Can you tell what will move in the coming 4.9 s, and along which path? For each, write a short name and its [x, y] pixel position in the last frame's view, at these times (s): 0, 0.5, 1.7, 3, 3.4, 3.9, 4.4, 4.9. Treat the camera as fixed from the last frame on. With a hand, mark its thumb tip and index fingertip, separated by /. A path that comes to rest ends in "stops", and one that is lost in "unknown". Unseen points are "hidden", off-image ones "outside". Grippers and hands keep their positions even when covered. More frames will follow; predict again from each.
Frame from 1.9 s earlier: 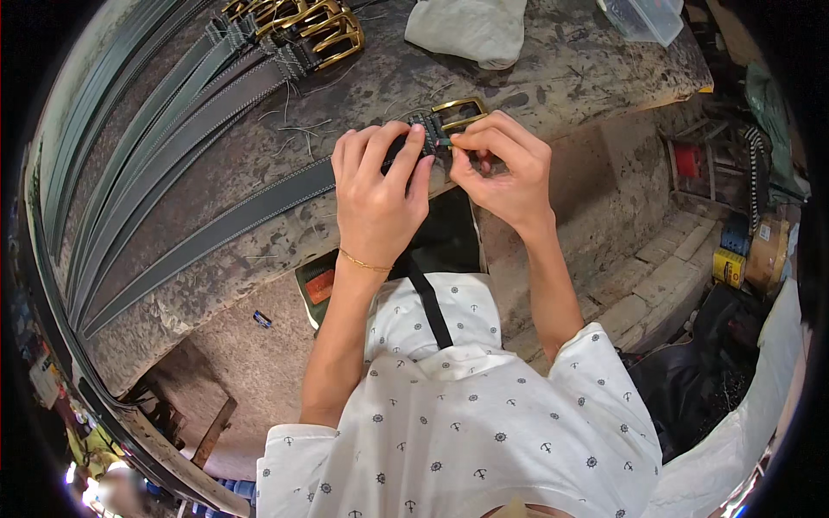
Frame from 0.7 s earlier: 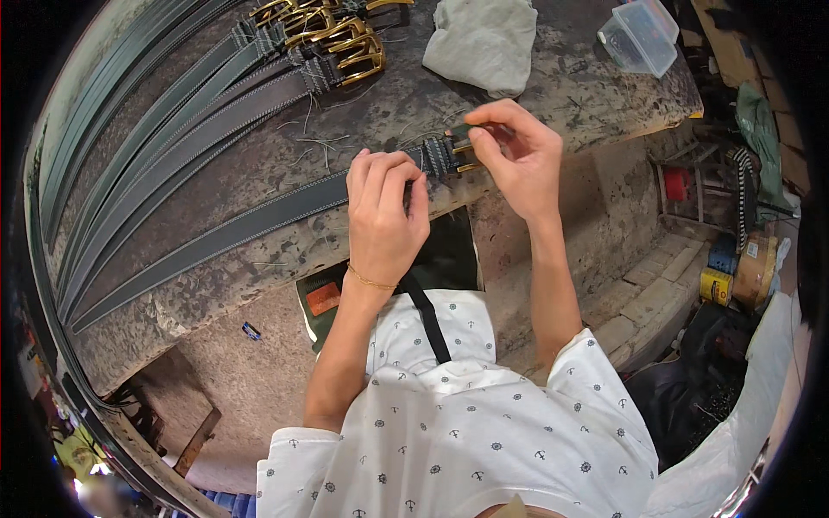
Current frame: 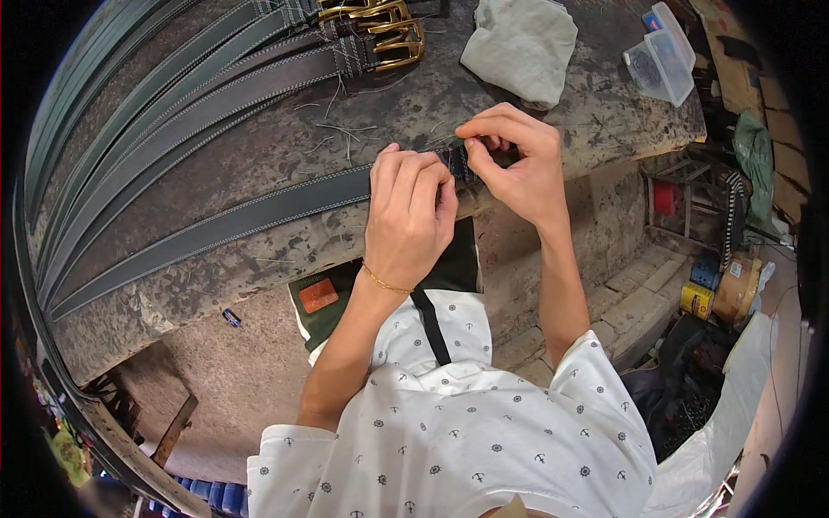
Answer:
dark grey belt with gold buckle: [274, 209] [272, 210] [255, 183] [260, 190] [262, 184] [262, 184] [274, 183] [282, 181]
small green thread-burning stick with glowing tip: [452, 139] [453, 139] [553, 129] [460, 132] [496, 120] [565, 145] [487, 151] [482, 156]
right hand: [473, 141]/[464, 130] [472, 140]/[464, 129] [565, 133]/[564, 117] [467, 137]/[475, 129] [506, 122]/[510, 113] [574, 152]/[574, 139] [491, 157]/[500, 150] [488, 163]/[498, 157]

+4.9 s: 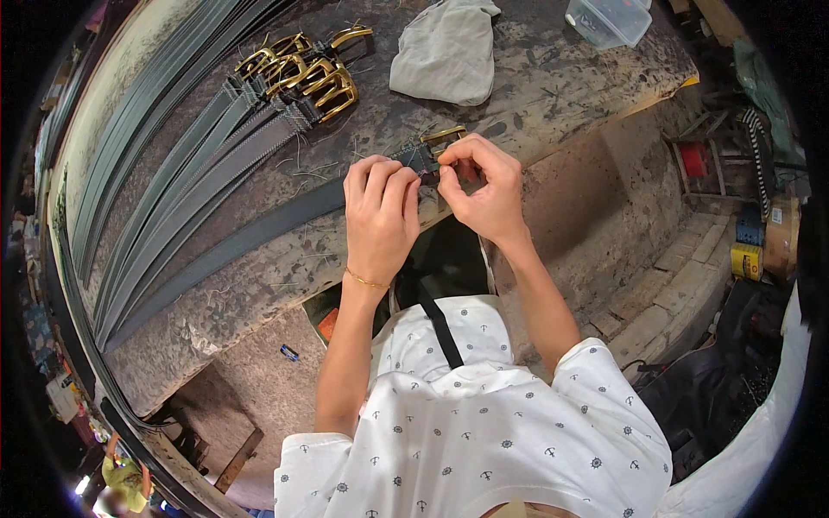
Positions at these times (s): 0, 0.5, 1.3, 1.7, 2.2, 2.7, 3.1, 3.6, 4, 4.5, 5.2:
dark grey belt with gold buckle: [277, 223] [274, 221] [274, 221] [238, 242] stops
small green thread-burning stick with glowing tip: [435, 163] [477, 144] [510, 128] [522, 140] [433, 123] [429, 146] [427, 149] [409, 177] [405, 176] [496, 114] [532, 147]
light grey cloth: [444, 54] [444, 54] [310, 168] [306, 195] [306, 195] [306, 195] [306, 195] [306, 195] [306, 195] [394, 131] [323, 164]
left hand: [410, 182]/[410, 174] [429, 98]/[412, 85] [283, 209]/[275, 188] [407, 164]/[401, 152] [421, 179]/[409, 180] [425, 183]/[411, 185] [423, 187]/[409, 187] [412, 222]/[406, 214] [411, 228]/[403, 220] [460, 175]/[439, 128] [348, 194]/[335, 173]
right hand: [445, 168]/[449, 161] [483, 144]/[483, 136] [518, 137]/[519, 125] [530, 149]/[533, 142] [442, 127]/[443, 120] [439, 150]/[442, 143] [437, 152]/[439, 143] [426, 174]/[425, 169] [426, 172]/[423, 166] [506, 118]/[505, 106] [549, 159]/[547, 150]

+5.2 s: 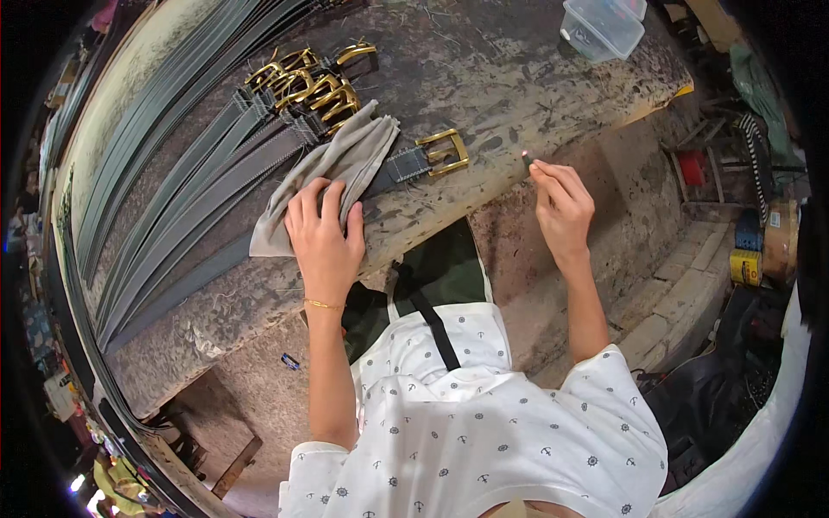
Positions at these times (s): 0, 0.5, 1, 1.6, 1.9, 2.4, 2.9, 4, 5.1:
dark grey belt with gold buckle: [242, 250] [242, 250] [242, 250] [291, 226] [287, 229] [231, 261] [201, 265] [177, 133] [209, 102]
small green thread-burning stick with glowing tip: [528, 161] [588, 159] [542, 84] [466, 84] [470, 84] [471, 90] [387, 86] outside outside
light grey cloth: [329, 175] [418, 154] [464, 128] stops
left hand: [352, 205]/[341, 184] [464, 186]/[468, 160] [438, 110]/[412, 64] [382, 217]/[405, 189] [387, 217]/[419, 177] [376, 205]/[386, 169] [347, 200]/[324, 171] [106, 254]/[99, 253] [139, 181]/[135, 175]
right hand: [545, 172]/[543, 163] [589, 166]/[585, 159] [554, 96]/[552, 88] [475, 90]/[473, 82] [480, 89]/[478, 81] [476, 93]/[472, 87] [395, 81]/[400, 80] outside outside

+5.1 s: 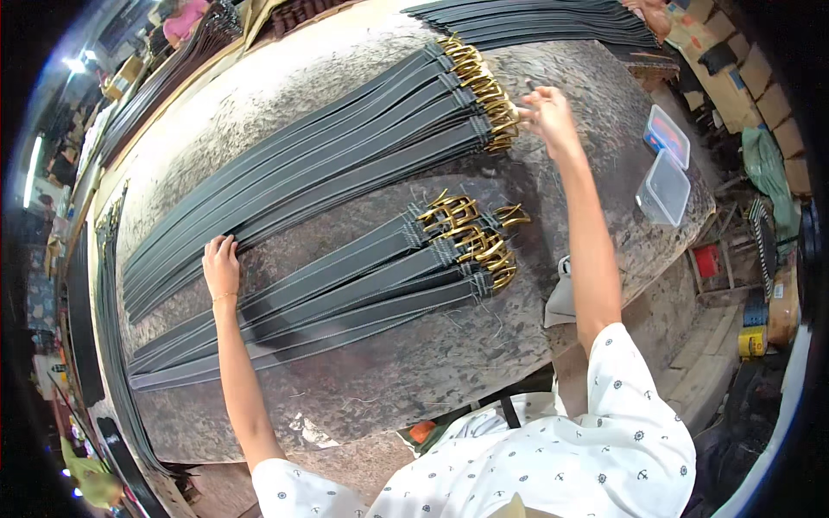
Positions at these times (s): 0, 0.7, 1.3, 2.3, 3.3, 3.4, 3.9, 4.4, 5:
dark grey belt with gold buckle: hidden hidden [308, 326] [361, 412] [418, 404] [427, 397] [433, 392] [428, 396] [427, 376]
small green thread-burning stick with glowing tip: [532, 87] [554, 264] [561, 247] hidden [531, 333] [529, 344] [523, 349] [521, 349] [622, 289]
left hand: [233, 244]/[229, 236] [404, 259]/[394, 240] [385, 271]/[381, 264] [483, 368]/[480, 350] [513, 347]/[512, 346] [510, 351]/[509, 348] [505, 354]/[506, 351] [503, 356]/[503, 354] [543, 301]/[541, 285]
right hand: [531, 91]/[527, 91] [561, 259]/[555, 259] [566, 243]/[561, 244] [575, 233]/[567, 224] [539, 333]/[540, 329] [537, 344]/[540, 340] [532, 351]/[535, 347] [531, 350]/[533, 345] [623, 296]/[622, 288]

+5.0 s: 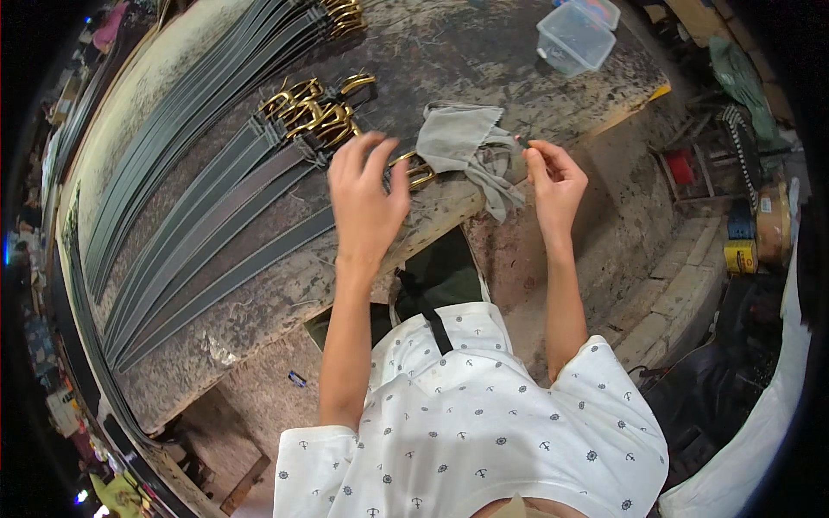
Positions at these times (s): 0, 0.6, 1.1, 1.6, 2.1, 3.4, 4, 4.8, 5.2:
small green thread-burning stick with glowing tip: [523, 142] [547, 147] [571, 156] [567, 167] [610, 173] [391, 196] [394, 192] [398, 178] [393, 193]
light grey cloth: [468, 148] [362, 189] [359, 206] [415, 149] [475, 97] stops
left hand: [403, 165]/[394, 145] [311, 195]/[307, 181] [332, 223]/[307, 222] [424, 182]/[416, 160] [477, 122]/[453, 86] [395, 227]/[390, 223] [392, 228]/[388, 226] [371, 232]/[363, 241] [390, 217]/[387, 214]
right hand: [526, 151]/[524, 143] [548, 155]/[550, 151] [565, 161]/[573, 168] [575, 173]/[579, 172] [615, 187]/[611, 173] [403, 195]/[395, 188] [404, 186]/[397, 180] [408, 177]/[400, 170] [404, 191]/[396, 185]

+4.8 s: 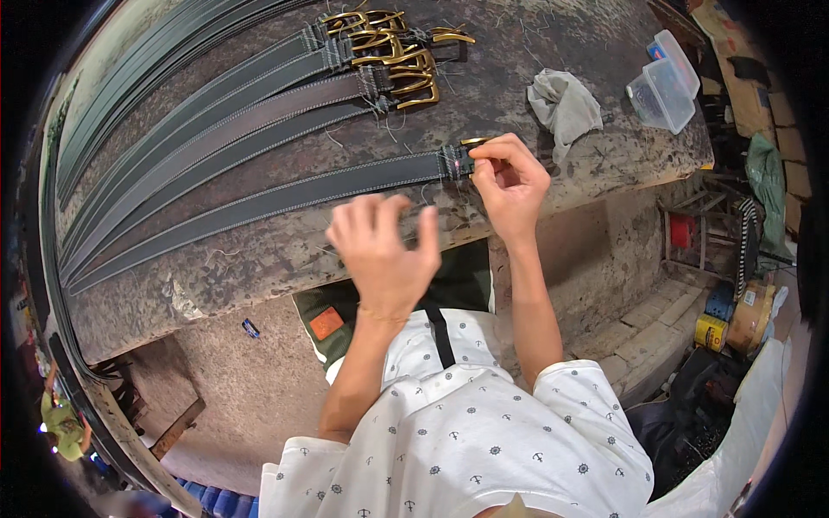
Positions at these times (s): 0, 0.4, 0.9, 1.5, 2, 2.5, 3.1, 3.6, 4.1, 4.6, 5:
dark grey belt with gold buckle: [278, 199] [278, 199] [278, 199] [268, 207] [293, 196] [296, 195] [290, 197] [281, 198] [266, 203] [272, 197] [284, 192]
small green thread-burning stick with glowing tip: [465, 159] [452, 172] [447, 173] [492, 128] [465, 168] [462, 169] [464, 167] [480, 153] [476, 137] [472, 136] [451, 159]
left hand: [414, 209]/[402, 216] [437, 198]/[437, 194] [435, 202]/[439, 195] [444, 180]/[452, 158] [433, 180]/[443, 161] [434, 180]/[444, 162] [436, 179]/[438, 162] [436, 182]/[438, 156] [427, 175]/[433, 155] [430, 178]/[433, 167] [429, 188]/[428, 173]
right hand: [475, 162]/[471, 152] [465, 175]/[460, 166] [459, 176]/[455, 168] [501, 138]/[499, 125] [476, 174]/[477, 161] [473, 175]/[474, 163] [475, 173]/[476, 161] [489, 160]/[490, 150] [487, 145]/[486, 130] [482, 142]/[480, 127] [460, 166]/[459, 152]

